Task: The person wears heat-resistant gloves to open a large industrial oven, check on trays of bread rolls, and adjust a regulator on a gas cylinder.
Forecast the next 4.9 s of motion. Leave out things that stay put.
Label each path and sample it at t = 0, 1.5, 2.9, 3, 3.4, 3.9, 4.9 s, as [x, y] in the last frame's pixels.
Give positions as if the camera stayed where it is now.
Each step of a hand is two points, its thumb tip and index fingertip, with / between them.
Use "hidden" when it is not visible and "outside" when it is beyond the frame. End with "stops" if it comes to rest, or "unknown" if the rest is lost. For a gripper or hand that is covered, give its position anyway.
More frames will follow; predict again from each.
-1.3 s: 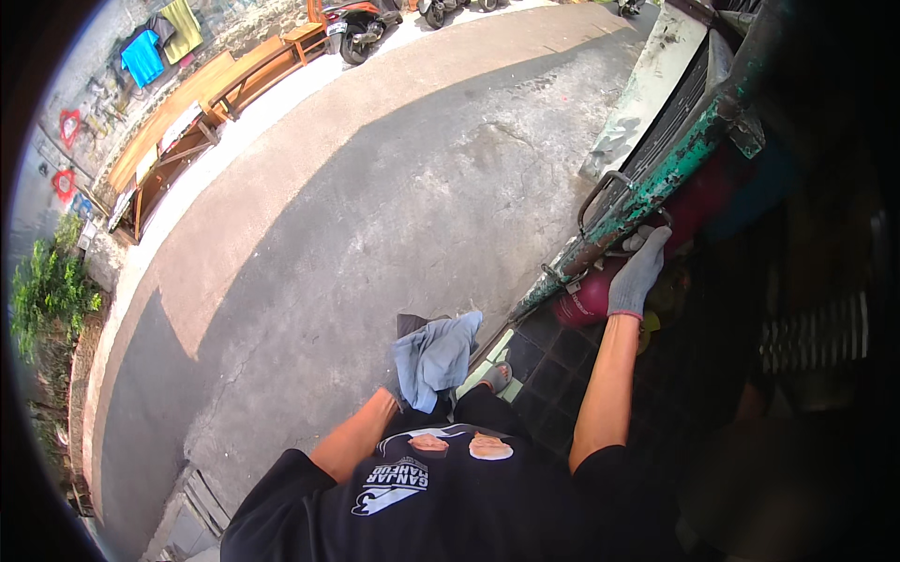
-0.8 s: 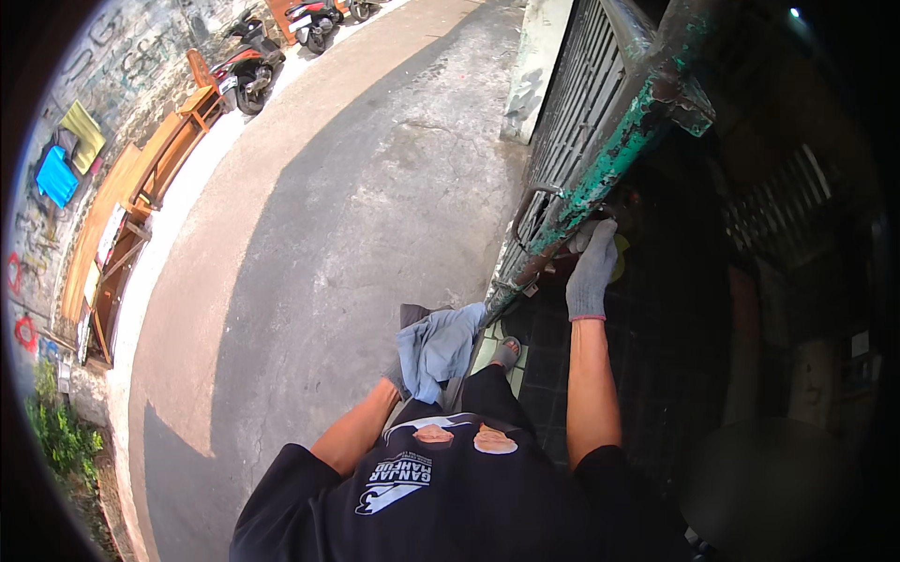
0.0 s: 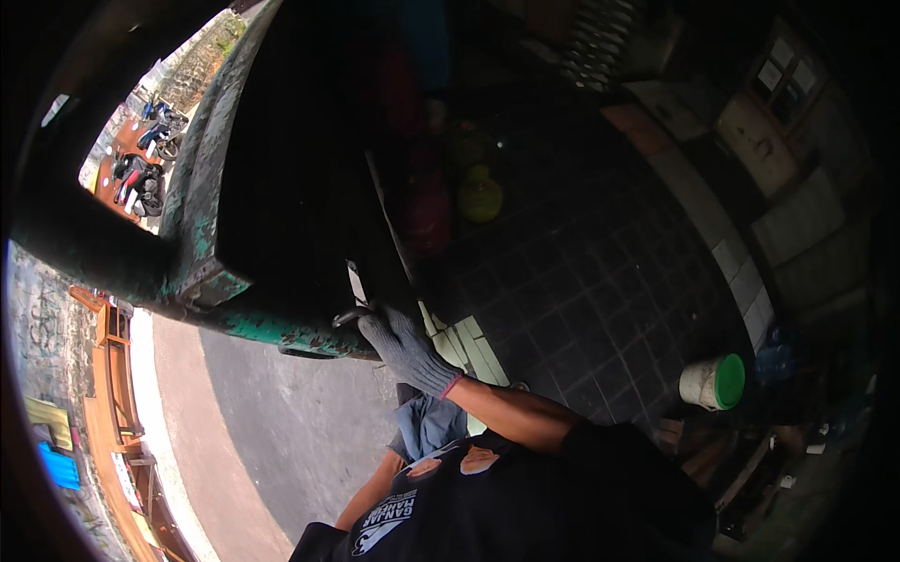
green metal gate: [281, 211] [422, 25] hidden hidden hidden hidden hidden
light blue-grey cloth: [430, 421] [583, 78] outside outside outside outside outside
dark grey cloth: hidden [558, 62] outside outside outside outside outside
left hand: [424, 410]/[432, 402] [591, 78]/[587, 70] outside outside outside outside outside
right hand: [358, 319]/[363, 322] [634, 99]/[635, 95] outside outside outside outside outside

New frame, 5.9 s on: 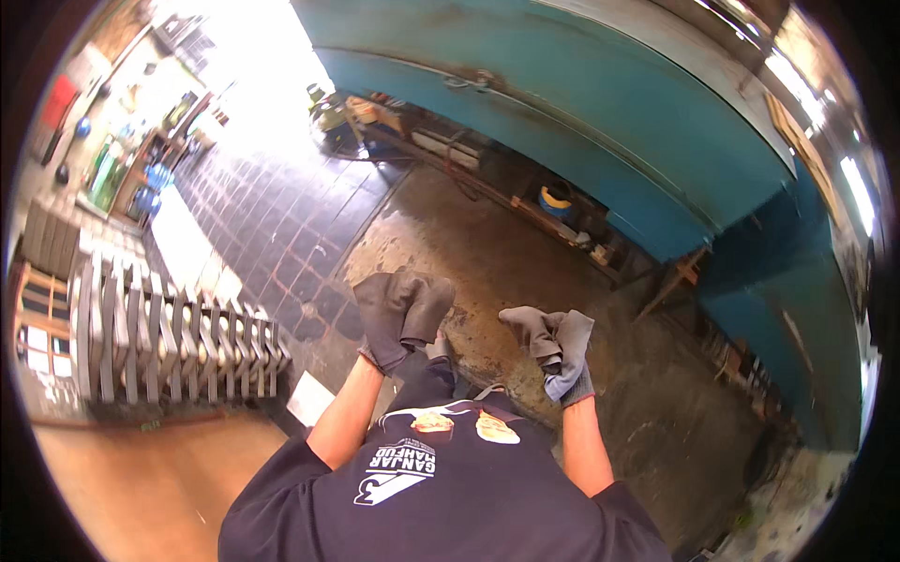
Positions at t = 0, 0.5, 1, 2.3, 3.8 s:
light blue-grey cloth: [554, 343] [453, 298] [363, 251] [251, 161] [374, 246]
dark grey cloth: [405, 309] [321, 320] [267, 289] [209, 203] [265, 226]
left hand: [422, 303]/[419, 286] [332, 303]/[326, 295] [273, 274]/[268, 269] [212, 192]/[211, 191] [271, 213]/[268, 218]
right hand: [552, 318]/[543, 328] [442, 273]/[440, 286] [343, 227]/[354, 244] [245, 164]/[243, 168] [365, 248]/[367, 248]

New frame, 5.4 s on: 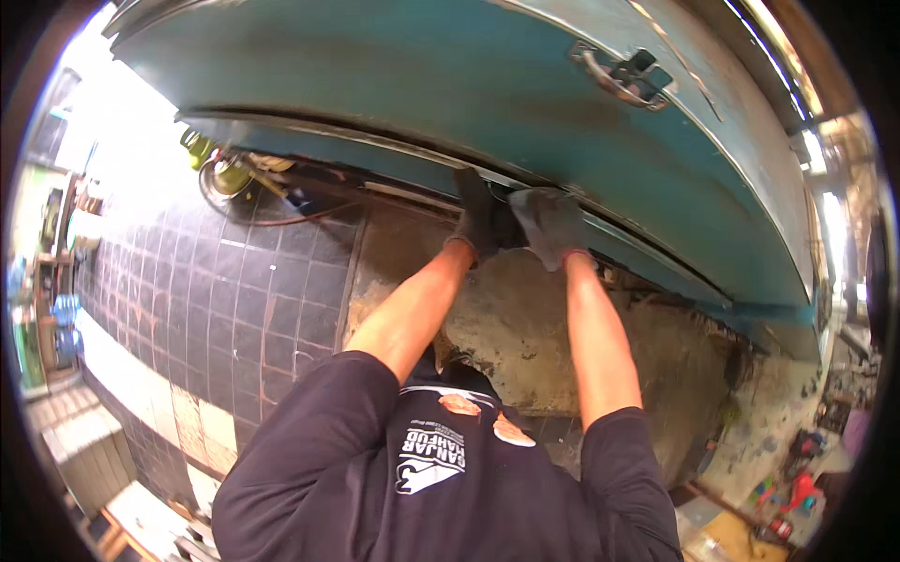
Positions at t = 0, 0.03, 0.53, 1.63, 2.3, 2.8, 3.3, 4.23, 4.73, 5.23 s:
light blue-grey cloth: [546, 222] [548, 222] [559, 224] [512, 310] [283, 342] [142, 347] [102, 285] [165, 202] [167, 183] [168, 182]
dark grey cloth: [485, 214] [489, 218] [484, 230] [439, 255] [296, 383] [152, 366] [97, 303] [155, 199] [158, 180] [158, 181]
long blue lower oven door: [517, 200] [513, 210] [495, 231] [324, 125] stops
left hand: [492, 180]/[506, 182] [487, 177]/[507, 183] [465, 196]/[501, 200] [442, 249]/[436, 243] [261, 357]/[280, 340] [140, 353]/[150, 336] [95, 281]/[103, 267] [158, 191]/[170, 188] [171, 182]/[170, 172] [171, 180]/[172, 170]
right hand: [526, 206]/[532, 192] [531, 210]/[538, 195] [548, 188]/[547, 180] [514, 301]/[511, 299] [279, 359]/[280, 357] [138, 354]/[135, 345] [188, 229]/[191, 230] [246, 163]/[259, 164] [239, 158]/[250, 154] [240, 158]/[251, 155]

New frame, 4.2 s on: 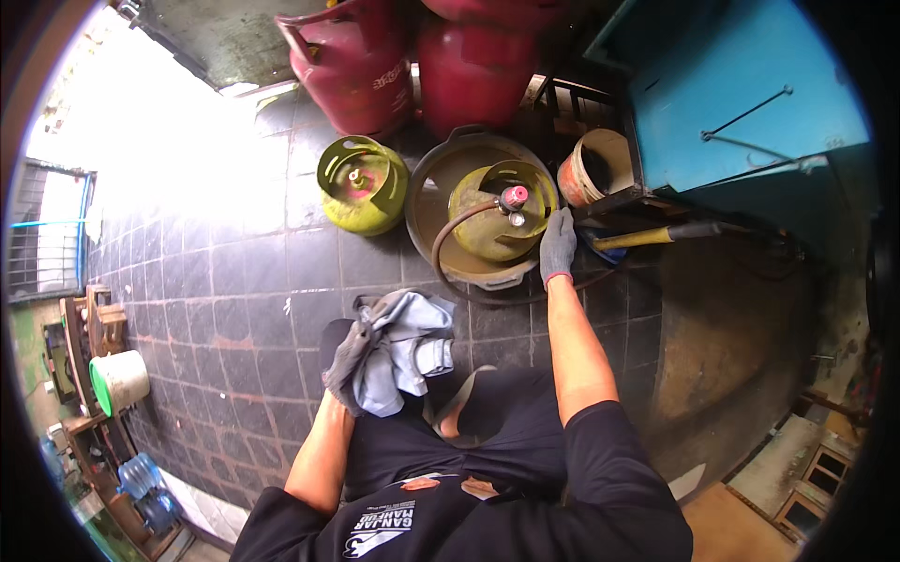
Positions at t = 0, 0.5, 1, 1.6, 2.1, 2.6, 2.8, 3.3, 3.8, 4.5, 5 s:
light blue-grey cloth: [402, 346] [407, 301] [420, 301] [407, 298] [398, 293] [404, 297] [405, 297] [409, 300] [404, 291] [396, 292] [397, 300]
dark grey cloth: [354, 348] [370, 303] [380, 307] [368, 305] [362, 296] [367, 299] [368, 299] [373, 302] [368, 294] [360, 295] [359, 303]
left hand: [364, 327]/[382, 305] [426, 298]/[403, 269] [433, 293]/[428, 264] [418, 291]/[423, 269] [399, 283]/[408, 252] [418, 286]/[421, 267] [418, 286]/[425, 268] [429, 296]/[437, 276] [419, 287]/[425, 271] [411, 284]/[415, 264] [414, 290]/[422, 274]
right hand: [555, 210]/[559, 206] [543, 202]/[553, 191] stops

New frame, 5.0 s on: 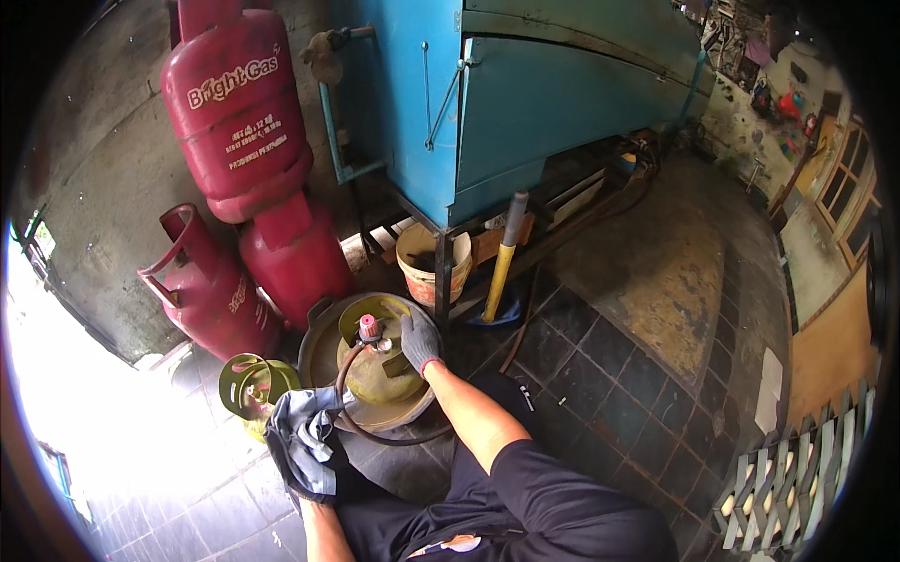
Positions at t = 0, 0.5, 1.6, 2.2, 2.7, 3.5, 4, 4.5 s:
light blue-grey cloth: [308, 436] [310, 436] [308, 439] [323, 389] [337, 391] [306, 395] stops
dark grey cloth: [277, 450] [280, 449] [279, 453] [292, 404] [307, 399] [285, 418] stops
left hand: [317, 421]/[315, 404] [319, 423]/[315, 402] [308, 422]/[311, 405] [292, 393]/[318, 363] [335, 372]/[339, 350] [301, 391]/[300, 369] [270, 394]/[283, 370] [268, 395]/[287, 365]
right hand: [406, 314]/[409, 304] [407, 314]/[411, 304] [406, 315]/[410, 305] [409, 308]/[422, 299] [410, 320]/[425, 299] [416, 321]/[419, 321] stops

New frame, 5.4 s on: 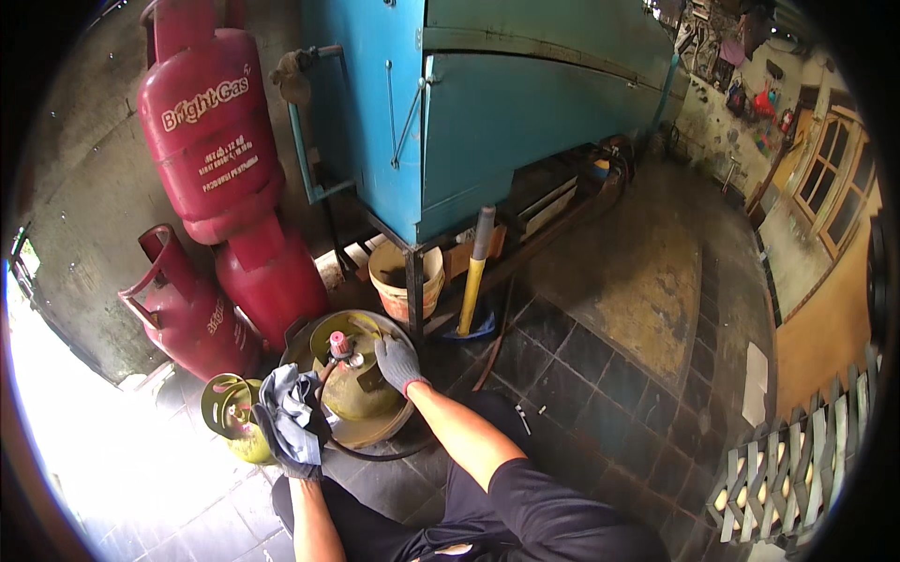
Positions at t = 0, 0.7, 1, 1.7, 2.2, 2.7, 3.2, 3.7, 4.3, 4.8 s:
light blue-grey cloth: [294, 410] [288, 412] [287, 413] [287, 412] [295, 410] [296, 409] [292, 410] [295, 407] [483, 300] hidden
dark grey cloth: [267, 426] [263, 429] [262, 428] [262, 426] [268, 426] [269, 424] [265, 427] [266, 423] [378, 358] hidden
left hand: [294, 401]/[286, 378] [283, 404]/[275, 382] [283, 405]/[273, 383] [281, 408]/[278, 386] [288, 408]/[285, 389] [290, 403]/[288, 385] [292, 404]/[291, 388] [295, 400]/[296, 386] [367, 240]/[436, 263] [865, 271]/[859, 341]
right hand: [376, 339]/[383, 345] [376, 339]/[382, 344] [377, 338]/[383, 345] [378, 339]/[385, 349] [380, 340]/[386, 343] [379, 340]/[385, 344] [377, 340]/[383, 346] [386, 343]/[388, 354] [675, 270]/[647, 275] unknown

